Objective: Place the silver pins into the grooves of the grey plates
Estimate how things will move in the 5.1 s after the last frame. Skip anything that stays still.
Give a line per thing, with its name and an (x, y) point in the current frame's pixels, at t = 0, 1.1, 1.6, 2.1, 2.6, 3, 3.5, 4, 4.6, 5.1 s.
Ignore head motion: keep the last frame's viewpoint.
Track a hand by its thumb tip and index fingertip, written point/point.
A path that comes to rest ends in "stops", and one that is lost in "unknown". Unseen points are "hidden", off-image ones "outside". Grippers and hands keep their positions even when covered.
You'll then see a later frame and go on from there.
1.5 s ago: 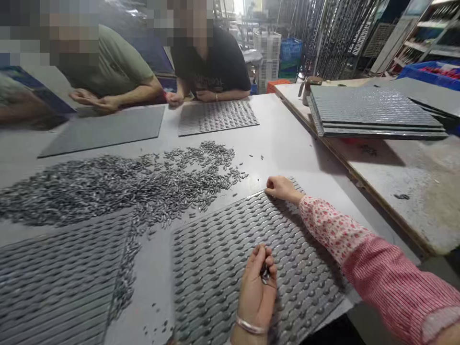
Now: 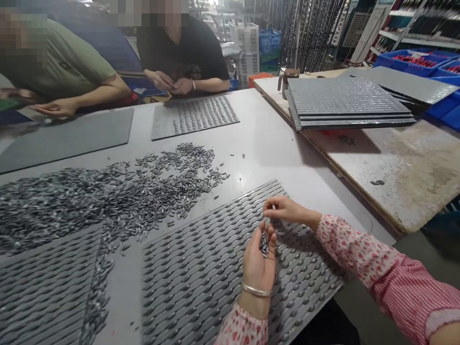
handful of silver pins: (264, 244) (268, 251) (268, 254) (269, 256) (268, 253) (267, 254) (267, 254) (266, 253) (263, 256) (262, 255)
left hand: (260, 230)/(263, 225) (265, 237)/(267, 230) (266, 240)/(267, 235) (267, 238)/(266, 236) (265, 235)/(263, 233) (266, 241)/(266, 236) (265, 240)/(266, 234) (262, 236)/(263, 231) (258, 241)/(261, 238) (259, 241)/(259, 237)
right hand: (263, 214)/(265, 215) (272, 197)/(272, 200) (271, 196)/(270, 197) (270, 194)/(270, 196) (270, 234)/(268, 231) (280, 189)/(279, 188) (281, 190)/(280, 192) (270, 224)/(268, 222) (262, 195)/(260, 198) (260, 198)/(261, 199)

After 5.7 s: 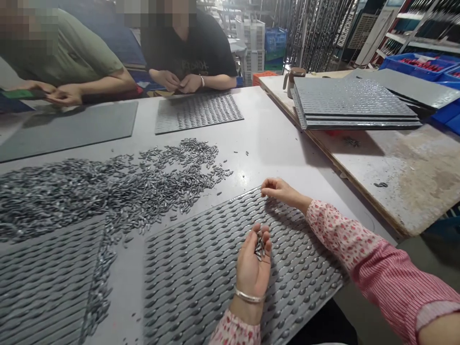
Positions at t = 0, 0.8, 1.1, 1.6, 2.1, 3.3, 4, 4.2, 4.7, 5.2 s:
handful of silver pins: (259, 246) (260, 248) (259, 244) (262, 253) (264, 252) (268, 244) (268, 251) (266, 248) (266, 250) (267, 252)
left hand: (255, 235)/(258, 227) (256, 232)/(258, 229) (254, 231)/(257, 224) (260, 237)/(262, 230) (262, 237)/(263, 232) (265, 231)/(268, 224) (265, 234)/(266, 231) (261, 232)/(265, 229) (263, 236)/(264, 228) (266, 238)/(267, 232)
right hand: (262, 192)/(262, 193) (259, 223)/(256, 221) (256, 209)/(258, 212) (263, 181)/(262, 185) (261, 188)/(262, 188) (271, 213)/(271, 213) (275, 189)/(273, 190) (270, 212)/(270, 211) (277, 196)/(279, 196) (282, 185)/(281, 186)

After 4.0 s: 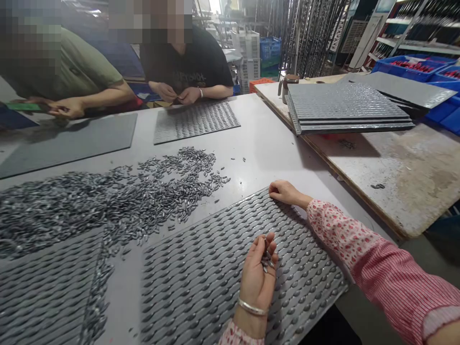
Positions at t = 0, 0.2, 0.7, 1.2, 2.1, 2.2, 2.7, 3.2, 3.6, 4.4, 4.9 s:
left hand: (263, 241)/(264, 237) (260, 239)/(263, 236) (262, 243)/(263, 235) (265, 245)/(266, 239) (267, 251)/(268, 242) (267, 249)/(267, 240) (264, 239)/(267, 238) (264, 246)/(266, 237) (256, 238)/(262, 230) (262, 245)/(264, 242) (258, 242)/(262, 243)
right hand: (273, 194)/(271, 195) (269, 218)/(268, 217) (275, 202)/(277, 202) (281, 190)/(279, 191) (271, 198)/(273, 198) (271, 199)/(274, 199) (268, 240)/(267, 240) (268, 191)/(270, 192) (262, 235)/(260, 233) (277, 185)/(279, 187) (271, 195)/(273, 196)

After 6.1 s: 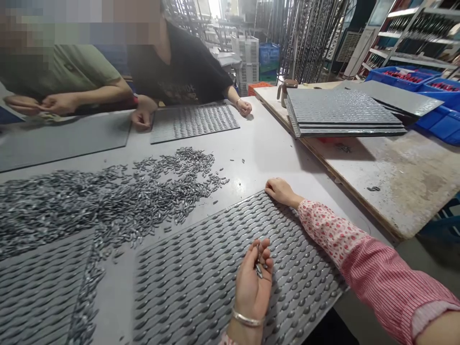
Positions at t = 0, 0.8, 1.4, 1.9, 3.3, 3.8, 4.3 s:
grey grooved plate filled with pins: (232, 268) (232, 268) (232, 268) (257, 284) (246, 303) (256, 313) (261, 263)
handful of silver pins: (259, 263) (258, 268) (195, 218) hidden hidden hidden hidden
left hand: (257, 250)/(259, 243) (250, 246)/(257, 240) (184, 206)/(191, 206) (117, 301)/(118, 293) unknown
right hand: (267, 188)/(267, 190) (272, 186)/(272, 188) (277, 180)/(275, 184) (279, 181)/(277, 186) (290, 196)/(292, 202) (287, 195)/(284, 202) (292, 189)/(286, 193)

